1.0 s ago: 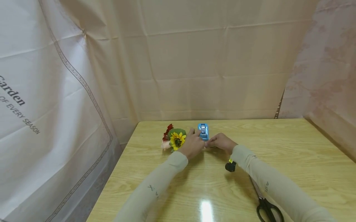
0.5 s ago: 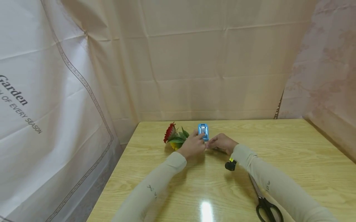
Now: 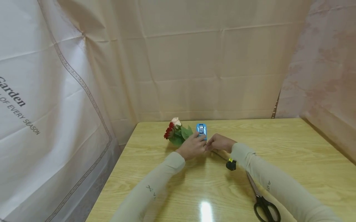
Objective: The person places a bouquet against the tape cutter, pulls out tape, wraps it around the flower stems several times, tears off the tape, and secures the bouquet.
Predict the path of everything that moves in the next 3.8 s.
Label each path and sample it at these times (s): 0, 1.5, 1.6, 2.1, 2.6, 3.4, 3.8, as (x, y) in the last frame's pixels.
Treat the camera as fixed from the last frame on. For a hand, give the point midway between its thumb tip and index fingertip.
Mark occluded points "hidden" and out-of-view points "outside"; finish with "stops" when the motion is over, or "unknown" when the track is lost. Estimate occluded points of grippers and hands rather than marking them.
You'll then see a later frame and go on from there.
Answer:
bouquet of mixed flowers: (181, 136) (198, 126) (199, 125) (202, 124) (208, 121) (216, 118) hidden
left hand: (203, 145) (197, 146) (198, 147) (203, 150) (206, 152) (216, 157) unknown
right hand: (206, 149) (207, 146) (208, 146) (211, 144) (215, 142) (223, 140) unknown

